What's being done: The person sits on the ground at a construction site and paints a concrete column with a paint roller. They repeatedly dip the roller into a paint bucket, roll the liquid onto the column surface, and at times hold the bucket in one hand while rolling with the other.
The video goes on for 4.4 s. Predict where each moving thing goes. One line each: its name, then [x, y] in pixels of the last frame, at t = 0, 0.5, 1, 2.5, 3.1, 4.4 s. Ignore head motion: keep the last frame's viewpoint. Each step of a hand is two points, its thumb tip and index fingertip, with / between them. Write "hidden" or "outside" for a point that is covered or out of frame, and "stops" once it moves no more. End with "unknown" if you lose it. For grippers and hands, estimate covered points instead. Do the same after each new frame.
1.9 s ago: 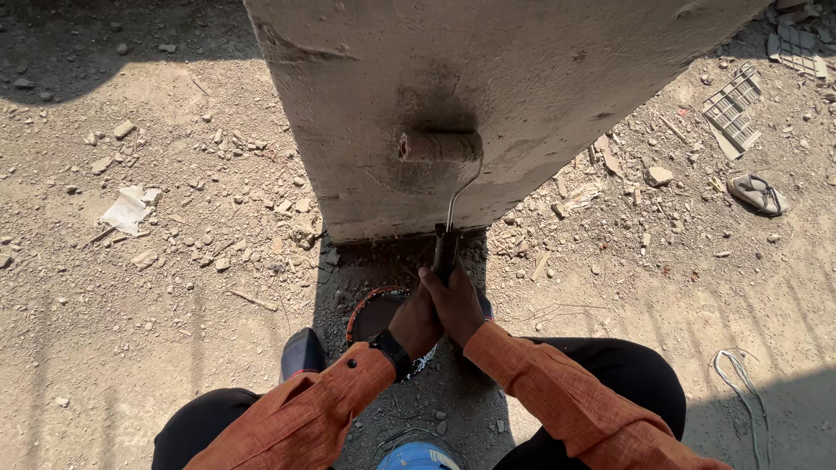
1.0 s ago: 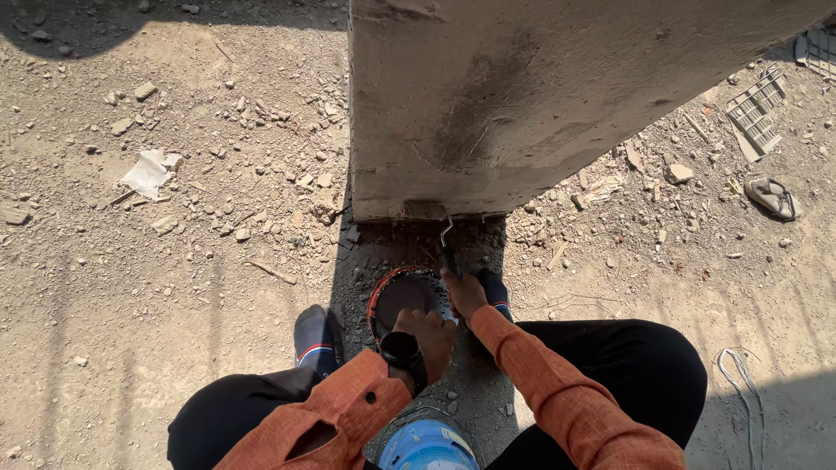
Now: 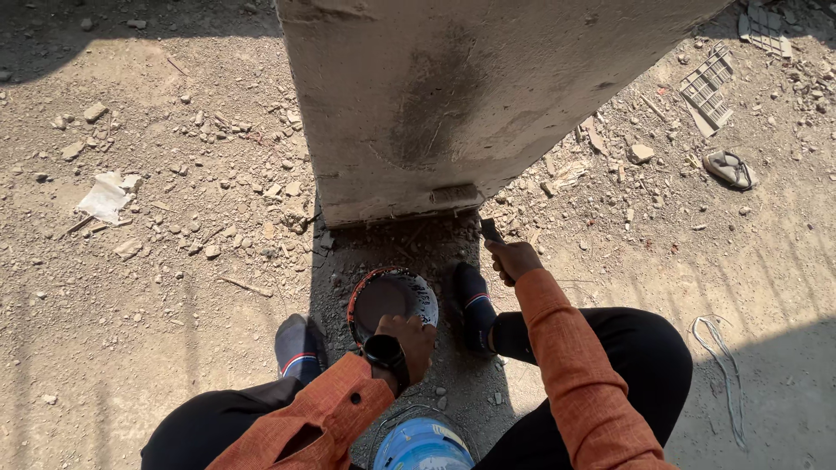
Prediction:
small paint roller with black handle: [455, 195] [459, 188] [470, 176] [432, 204] [474, 173] [425, 230]
left hand: [422, 360]/[421, 337] [429, 365]/[426, 341] [425, 357]/[425, 338] [425, 350]/[423, 332] [428, 353]/[428, 336] [399, 252]/[389, 249]
right hand: [484, 240]/[493, 258] [495, 244]/[496, 262] [511, 241]/[511, 260] [461, 245]/[467, 266] [519, 250]/[517, 261] [498, 287]/[502, 299]

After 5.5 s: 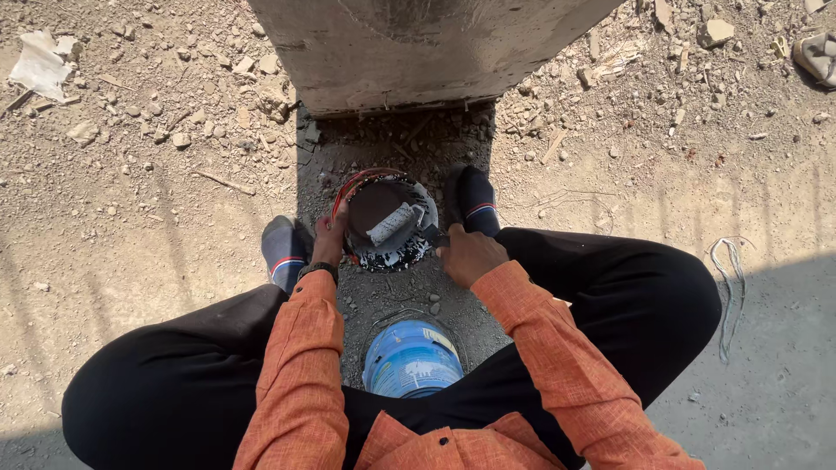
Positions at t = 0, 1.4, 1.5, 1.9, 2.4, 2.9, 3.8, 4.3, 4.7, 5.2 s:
small paint roller with black handle: [392, 225] [397, 179] [394, 180] [404, 165] [410, 165] [344, 69] outside [427, 9] outside outside
orange paint bucket with handle: [384, 221] [373, 181] [376, 185] [378, 169] [352, 149] [282, 102] [279, 111] [276, 117] [269, 116] [278, 124]
left hand: [341, 196]/[340, 200] [353, 187]/[347, 173] [351, 189]/[344, 179] [355, 184]/[348, 167] [316, 170]/[304, 178] [239, 131]/[217, 144] [208, 145]/[186, 157] [206, 148]/[185, 158] [201, 148]/[184, 163] [210, 152]/[189, 163]
right hand: [440, 249]/[457, 242] [427, 205]/[422, 185] [430, 212]/[422, 190] [446, 207]/[430, 167] [458, 204]/[450, 140] [532, 163]/[539, 113] [497, 153]/[500, 116] [434, 180]/[439, 160] [446, 172]/[450, 154] [456, 131]/[466, 108]

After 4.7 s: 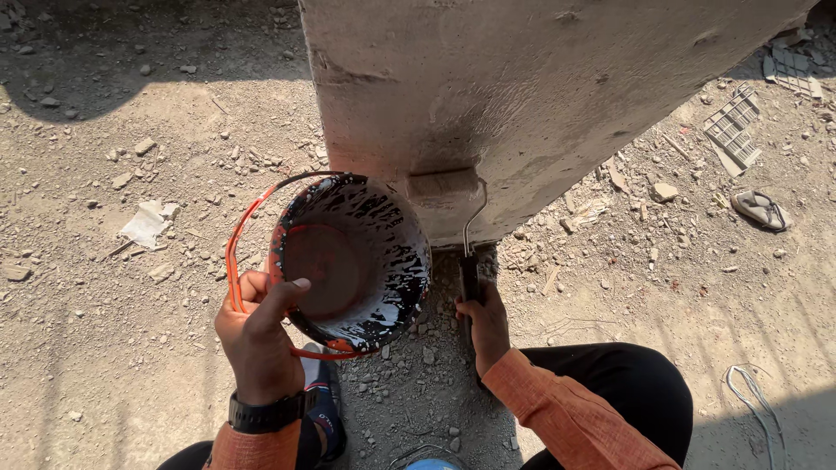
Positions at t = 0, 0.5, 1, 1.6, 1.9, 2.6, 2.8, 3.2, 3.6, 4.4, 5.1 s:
small paint roller with black handle: [444, 183] [482, 117] [438, 222] [452, 182] [470, 122] [448, 205] [478, 157] [554, 148] [479, 207] [465, 209] [515, 65]
orange paint bucket with handle: [350, 262] [353, 268] [358, 266] [354, 267] [353, 267] [354, 268] [356, 270] [364, 273] [371, 272] [355, 263] [304, 237]
left hand: [297, 284]/[283, 295] [301, 287]/[284, 295] [306, 284]/[289, 297] [302, 287]/[284, 296] [300, 285]/[282, 291] [303, 286]/[285, 297] [304, 288]/[285, 298] [315, 287]/[299, 297] [322, 284]/[308, 293] [301, 279]/[285, 289] [242, 267]/[228, 282]
right hand: [463, 303]/[465, 289] [471, 271]/[477, 254] [447, 325]/[451, 320] [463, 308]/[469, 299] [479, 264]/[486, 253] [456, 312]/[461, 314] [469, 282]/[477, 283] [496, 274]/[501, 275] [483, 307]/[484, 308] [467, 309]/[471, 306] [454, 222]/[467, 229]

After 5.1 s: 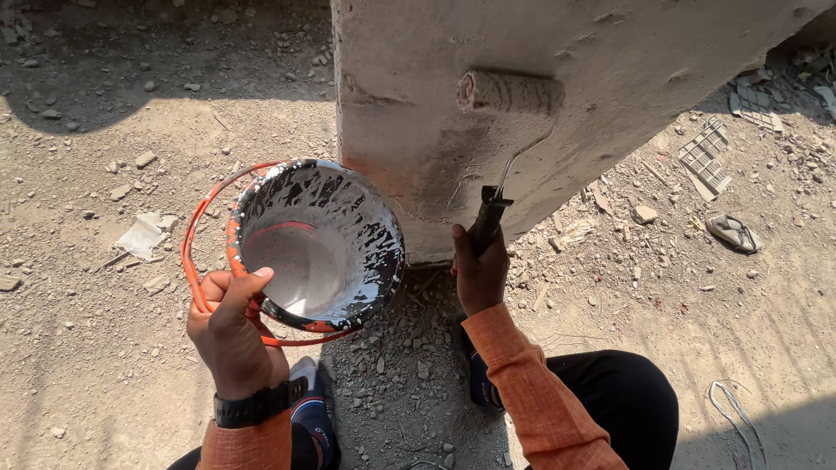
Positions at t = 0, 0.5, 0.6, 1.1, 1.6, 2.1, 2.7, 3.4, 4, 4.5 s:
small paint roller with black handle: [511, 94] [440, 196] [435, 180] [446, 203] [705, 46] [775, 42] [769, 44] [630, 144] [606, 159] [559, 207]
orange paint bucket with handle: [316, 245] [295, 244] [292, 239] [302, 245] [306, 260] [310, 271] [342, 274] [358, 263] [355, 265] [365, 263]
left hand: [257, 273]/[242, 286] [238, 273]/[226, 284] [236, 270]/[224, 283] [245, 273]/[231, 286] [252, 285]/[242, 291] [251, 309]/[246, 289] [287, 295]/[276, 298] [304, 275]/[290, 282] [301, 277]/[287, 287] [312, 270]/[300, 279]
right hand: [453, 236]/[465, 243] [429, 301]/[441, 299] [424, 292]/[435, 287] [449, 313]/[465, 316] [592, 194]/[600, 196] [689, 182]/[645, 196] [671, 173]/[632, 191] [632, 215]/[609, 240] [599, 226]/[586, 244] [586, 260]/[600, 294]

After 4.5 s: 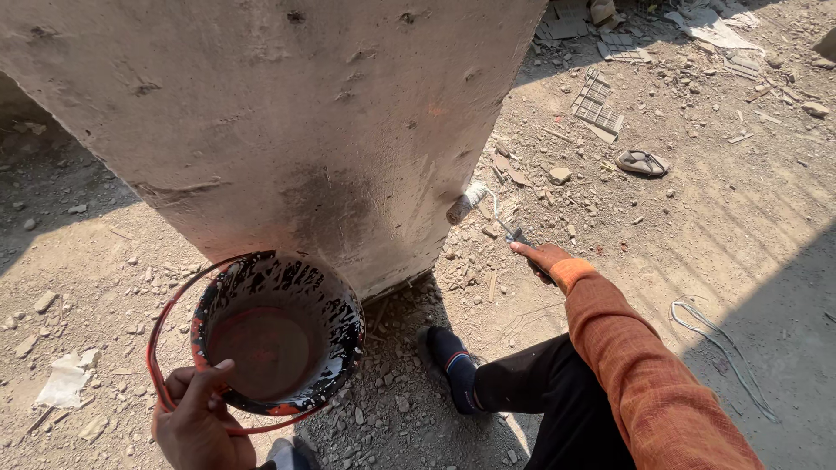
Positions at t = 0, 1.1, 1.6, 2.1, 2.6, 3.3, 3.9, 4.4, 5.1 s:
small paint roller with black handle: [466, 202] [442, 238] [426, 252] [425, 238] [421, 254] [427, 249] [423, 260] [426, 268] [428, 262]
orange paint bucket with handle: [278, 334] [277, 338] [288, 335] [280, 340] [286, 337] [295, 343] [301, 346] [301, 346] [292, 338]
left hand: [222, 363]/[210, 379] [222, 369]/[210, 384] [232, 367]/[217, 384] [222, 377]/[209, 395] [232, 370]/[218, 387] [236, 379]/[223, 394] [249, 376]/[237, 391] [247, 380]/[231, 390] [240, 370]/[226, 387]
right hand: [507, 242]/[532, 269] [490, 250]/[505, 267] [474, 268]/[487, 279] [499, 237]/[495, 253] [460, 260]/[469, 272] [483, 252]/[484, 270] [455, 250]/[457, 258] [477, 266]/[480, 278] [463, 267]/[473, 269]

